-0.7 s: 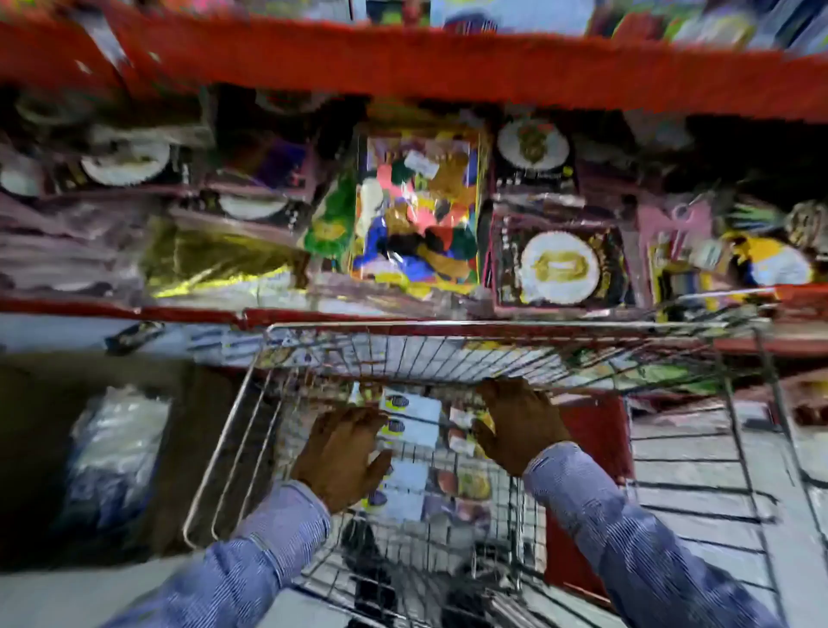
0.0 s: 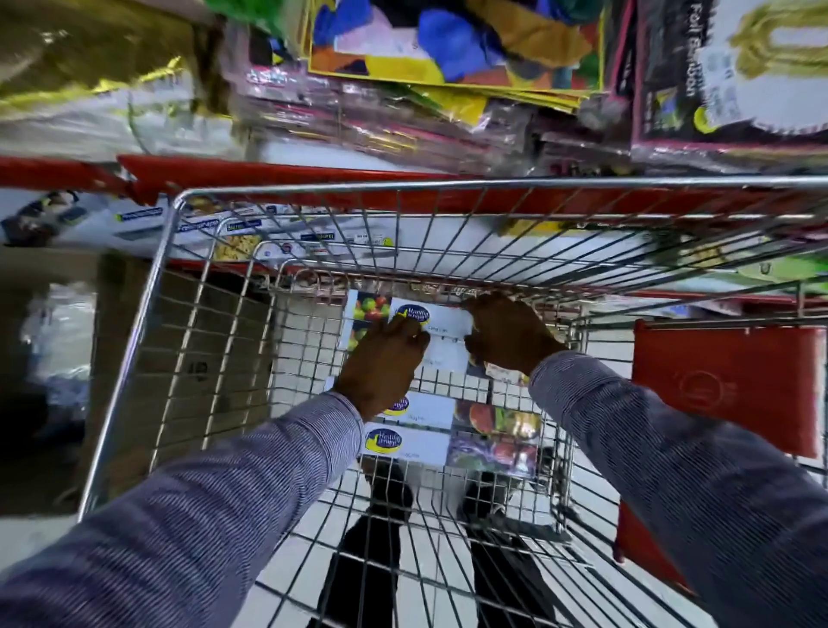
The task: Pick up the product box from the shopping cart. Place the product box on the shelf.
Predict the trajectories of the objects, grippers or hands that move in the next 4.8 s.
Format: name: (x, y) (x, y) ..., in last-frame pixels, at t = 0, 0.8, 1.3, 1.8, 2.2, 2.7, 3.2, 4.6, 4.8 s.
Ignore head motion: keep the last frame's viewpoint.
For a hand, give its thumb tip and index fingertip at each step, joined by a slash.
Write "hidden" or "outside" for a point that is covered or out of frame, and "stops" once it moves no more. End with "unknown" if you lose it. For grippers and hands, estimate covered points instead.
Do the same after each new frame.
light blue cling film box: (453, 324) (486, 317) hidden hidden hidden hidden hidden hidden hidden
light blue cling film box: (440, 356) (450, 371) hidden hidden hidden hidden hidden hidden hidden
left hand: (391, 378)/(410, 346) (394, 405)/(414, 331) unknown
right hand: (472, 343)/(468, 306) (495, 349)/(496, 302) unknown

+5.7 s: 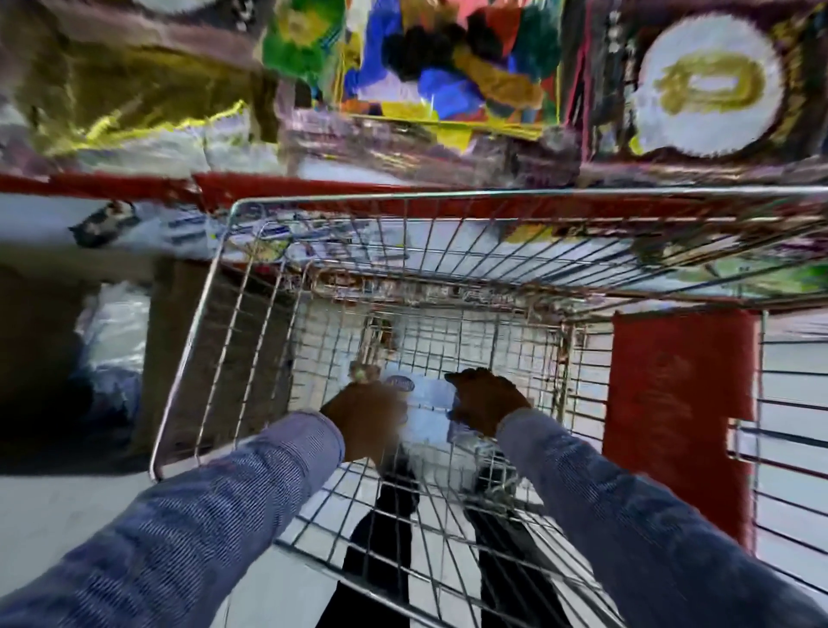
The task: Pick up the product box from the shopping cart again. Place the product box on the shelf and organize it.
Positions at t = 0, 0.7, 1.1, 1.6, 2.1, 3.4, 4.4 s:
light blue cling film box: (440, 394) (475, 338) (635, 61) hidden hidden hidden hidden
light blue cling film box: (431, 427) (438, 420) (480, 334) hidden hidden hidden hidden
left hand: (396, 416)/(392, 412) (400, 412)/(412, 396) (425, 393)/(433, 299) unknown
right hand: (450, 411)/(450, 377) (490, 367)/(497, 331) (692, 97)/(692, 5) unknown

